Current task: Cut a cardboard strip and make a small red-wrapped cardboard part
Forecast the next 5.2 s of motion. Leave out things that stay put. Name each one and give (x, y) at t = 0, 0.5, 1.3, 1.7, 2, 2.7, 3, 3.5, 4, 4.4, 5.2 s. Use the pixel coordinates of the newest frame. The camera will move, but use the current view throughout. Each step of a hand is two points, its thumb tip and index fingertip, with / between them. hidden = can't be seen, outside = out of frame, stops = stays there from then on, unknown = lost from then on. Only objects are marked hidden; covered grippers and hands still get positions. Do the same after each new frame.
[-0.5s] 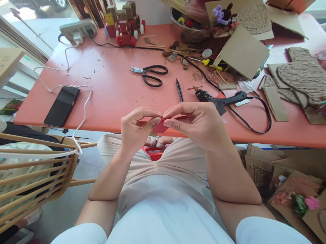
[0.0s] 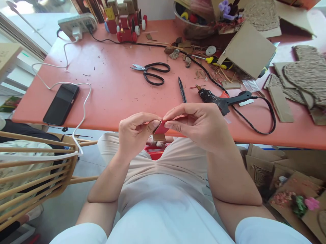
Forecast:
left hand: (167, 118)/(163, 125) (165, 127)/(165, 121) (158, 115)/(157, 115) (168, 118)/(165, 124) (167, 120)/(163, 129) (167, 122)/(164, 130) (160, 121)/(164, 130) (175, 129)/(163, 133) (174, 127)/(167, 130) (167, 123)/(165, 127) (174, 120)/(163, 122)
right hand: (159, 124)/(161, 125) (160, 123)/(162, 125) (161, 120)/(160, 125) (161, 128)/(164, 129) (159, 133)/(164, 132) (163, 129)/(171, 135) (163, 127)/(171, 133) (164, 133)/(165, 134) (163, 128)/(170, 134) (161, 132)/(162, 131) (164, 128)/(160, 131)

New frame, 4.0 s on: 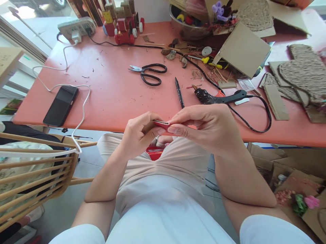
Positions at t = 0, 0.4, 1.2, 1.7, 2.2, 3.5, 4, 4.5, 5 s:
small red and brown cardboard strip: (159, 125) (160, 128) (161, 126) (166, 123) (164, 123) (159, 128) (160, 128) (161, 128) (162, 128)
left hand: (170, 126)/(164, 129) (161, 122)/(162, 127) (170, 119)/(160, 121) (164, 121)/(155, 128) (168, 119)/(163, 123) (163, 121)/(159, 129) (161, 119)/(161, 129) (168, 123)/(165, 126) (171, 122)/(167, 126)
right hand: (158, 127)/(166, 133) (156, 131)/(158, 131) (161, 127)/(157, 130) (169, 120)/(173, 125) (164, 121)/(163, 124) (159, 126)/(164, 132) (162, 124)/(165, 130) (161, 125)/(161, 131) (160, 124)/(162, 131)

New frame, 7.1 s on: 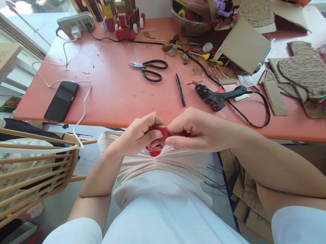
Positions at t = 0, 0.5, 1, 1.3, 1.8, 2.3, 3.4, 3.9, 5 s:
small red and brown cardboard strip: (161, 134) (163, 132) (162, 128) (160, 128) (157, 122) (157, 125) (153, 105) (156, 104) (156, 104)
left hand: (175, 131)/(157, 133) (175, 131)/(157, 133) (174, 128)/(157, 131) (172, 128)/(155, 132) (164, 119)/(150, 125) (172, 123)/(154, 127) (150, 115)/(147, 95) (149, 108)/(153, 98) (149, 110)/(148, 100)
right hand: (163, 140)/(189, 140) (169, 138)/(191, 137) (166, 130)/(187, 131) (163, 128)/(181, 135) (156, 124)/(177, 133) (157, 120)/(179, 125) (157, 109)/(152, 107) (160, 108)/(154, 96) (161, 108)/(156, 98)

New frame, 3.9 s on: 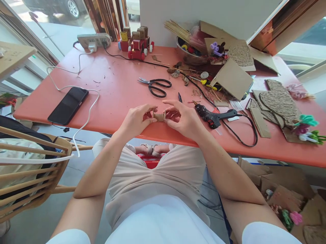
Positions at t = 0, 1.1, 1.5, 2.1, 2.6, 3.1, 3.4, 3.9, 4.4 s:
small red and brown cardboard strip: (159, 117) (160, 117) (160, 116) (160, 116) (160, 116) (164, 107) (162, 103) (163, 119) (168, 115)
left hand: (153, 119)/(157, 111) (153, 121)/(153, 112) (154, 121)/(153, 112) (154, 121)/(153, 111) (153, 121)/(152, 110) (157, 112)/(155, 105) (159, 109)/(161, 106) (158, 121)/(161, 129) (162, 119)/(166, 125)
right hand: (163, 121)/(159, 109) (163, 121)/(160, 111) (164, 121)/(160, 111) (164, 120)/(159, 111) (163, 121)/(159, 111) (166, 111)/(165, 103) (164, 104)/(161, 110) (169, 121)/(166, 129) (171, 115)/(173, 125)

